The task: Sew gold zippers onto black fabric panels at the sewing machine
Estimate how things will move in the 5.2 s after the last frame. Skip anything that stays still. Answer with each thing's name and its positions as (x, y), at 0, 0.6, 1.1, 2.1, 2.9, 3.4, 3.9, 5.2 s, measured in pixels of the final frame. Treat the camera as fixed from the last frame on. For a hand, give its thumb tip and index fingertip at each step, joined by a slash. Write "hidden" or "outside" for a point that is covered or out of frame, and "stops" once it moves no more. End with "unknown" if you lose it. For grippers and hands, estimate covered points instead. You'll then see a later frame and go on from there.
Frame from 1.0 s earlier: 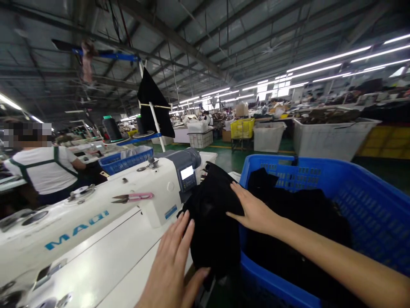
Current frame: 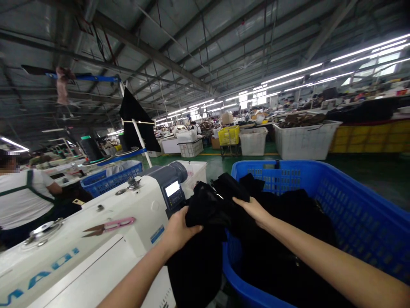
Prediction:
stack of black zippered fabric panels: (206, 224) (207, 203) (196, 214) (200, 236) (200, 236) (200, 236) (200, 236) hidden
stack of black zippered fabric panels: (288, 240) (288, 240) (288, 240) (298, 260) (302, 259) (324, 230) (223, 171) (205, 227)
left hand: (200, 226)/(196, 212) (189, 200)/(201, 180) (218, 267)/(227, 256) (211, 227)/(211, 204) (210, 227)/(209, 205) (209, 226)/(207, 204) (150, 236)/(145, 209) (214, 239)/(212, 209)
right hand: (232, 199)/(229, 200) (242, 206)/(242, 207) (218, 227)/(199, 205) (314, 242)/(313, 231) (304, 247)/(303, 241) (335, 198)/(351, 200) (204, 216)/(201, 201) unknown

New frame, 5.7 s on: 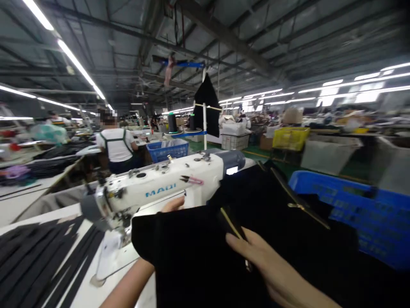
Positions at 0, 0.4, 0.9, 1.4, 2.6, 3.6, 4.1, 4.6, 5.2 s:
black fabric panel with gold zipper: (199, 257) (149, 298) (161, 292) (169, 280) outside (169, 296) (157, 301) (163, 286) (171, 272)
left hand: (178, 206)/(184, 198) outside (178, 246)/(184, 232) (152, 239)/(153, 249) outside/(43, 304) outside outside/(136, 276) outside/(136, 267) outside/(141, 255)
right hand: (225, 235)/(214, 232) (185, 241)/(187, 240) (191, 258)/(187, 264) (195, 229)/(187, 221) (179, 292)/(186, 273) unknown

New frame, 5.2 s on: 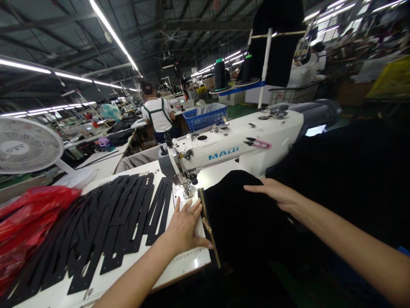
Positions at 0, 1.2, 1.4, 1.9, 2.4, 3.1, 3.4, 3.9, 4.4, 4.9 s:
black fabric panel with gold zipper: (240, 222) (235, 223) (237, 222) (235, 226) (234, 228) (233, 222) (234, 222) (234, 223) (233, 223) (237, 223)
black slotted zipper facing strip: hidden hidden hidden hidden hidden hidden hidden hidden (187, 244) (191, 261)
left hand: (216, 251)/(205, 204) (211, 247)/(196, 202) (212, 248)/(198, 202) (212, 252)/(200, 202) (211, 253)/(197, 201) (209, 250)/(195, 201) (201, 236)/(200, 217) (203, 261)/(202, 247) (196, 288)/(188, 235) (178, 271)/(189, 241)
right hand: (244, 189)/(245, 190) (235, 175)/(237, 182) (238, 178)/(239, 180) (208, 206)/(207, 189) (231, 237)/(227, 207) (250, 200)/(254, 192) (204, 213)/(201, 198) (205, 216)/(202, 199) (208, 219)/(203, 203) (203, 211)/(195, 199)

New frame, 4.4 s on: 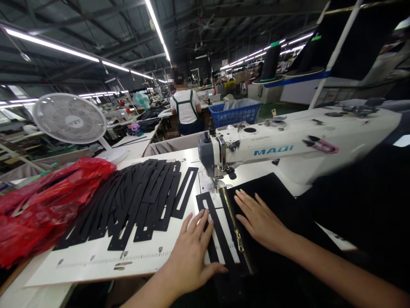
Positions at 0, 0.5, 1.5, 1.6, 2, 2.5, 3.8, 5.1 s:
black fabric panel with gold zipper: (269, 227) (276, 228) (275, 232) (274, 233) (276, 227) (271, 216) (260, 208) (262, 205)
black slotted zipper facing strip: (218, 235) (220, 253) (230, 240) (231, 240) (234, 238) (233, 227) (230, 219) (225, 211)
left hand: (226, 281)/(219, 227) (205, 258)/(220, 233) (212, 211)/(222, 204) (213, 212)/(223, 204) (219, 211)/(226, 205) (218, 210)/(228, 201) (215, 198)/(223, 194) (213, 197)/(222, 191)
right hand: (238, 216)/(233, 199) (234, 207)/(225, 193) (237, 217)/(226, 201) (237, 217)/(225, 201) (239, 217)/(224, 200) (232, 213)/(222, 196) (227, 206)/(218, 192) (226, 197)/(221, 183)

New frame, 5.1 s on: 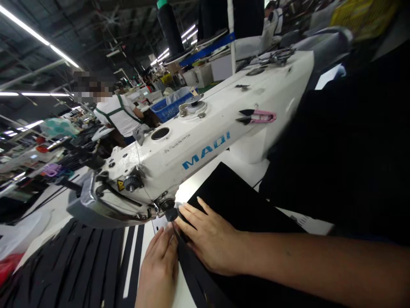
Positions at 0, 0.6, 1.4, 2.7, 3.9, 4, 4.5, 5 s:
black fabric panel with gold zipper: (234, 222) (233, 234) (229, 233) (238, 237) (214, 207) (216, 206) (217, 208) (221, 202)
black slotted zipper facing strip: (192, 269) (203, 281) (200, 275) (190, 264) (176, 228) (176, 227) (174, 227) (182, 225)
left hand: (170, 249)/(181, 230) (174, 250)/(183, 232) (175, 246)/(182, 232) (180, 273)/(192, 255) (168, 248)/(180, 239) (167, 252)/(179, 241) (186, 275)/(189, 265) (188, 270)/(188, 268)
right hand: (186, 244)/(174, 221) (193, 249)/(173, 233) (192, 246)/(174, 231) outside (187, 256)/(189, 263) (186, 246)/(186, 250) (184, 226)/(184, 235) (182, 204)/(184, 208)

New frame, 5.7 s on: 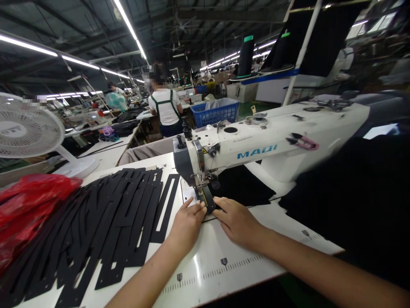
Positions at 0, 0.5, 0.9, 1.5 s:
black fabric panel with gold zipper: (242, 188) (239, 185) (237, 184) (236, 181)
left hand: (203, 212)/(210, 210) (200, 206)/(205, 205) (202, 206)/(206, 205) (198, 201)/(203, 202)
right hand: (224, 218)/(211, 214) (219, 206)/(208, 202) (215, 204)/(206, 201) (212, 197)/(204, 198)

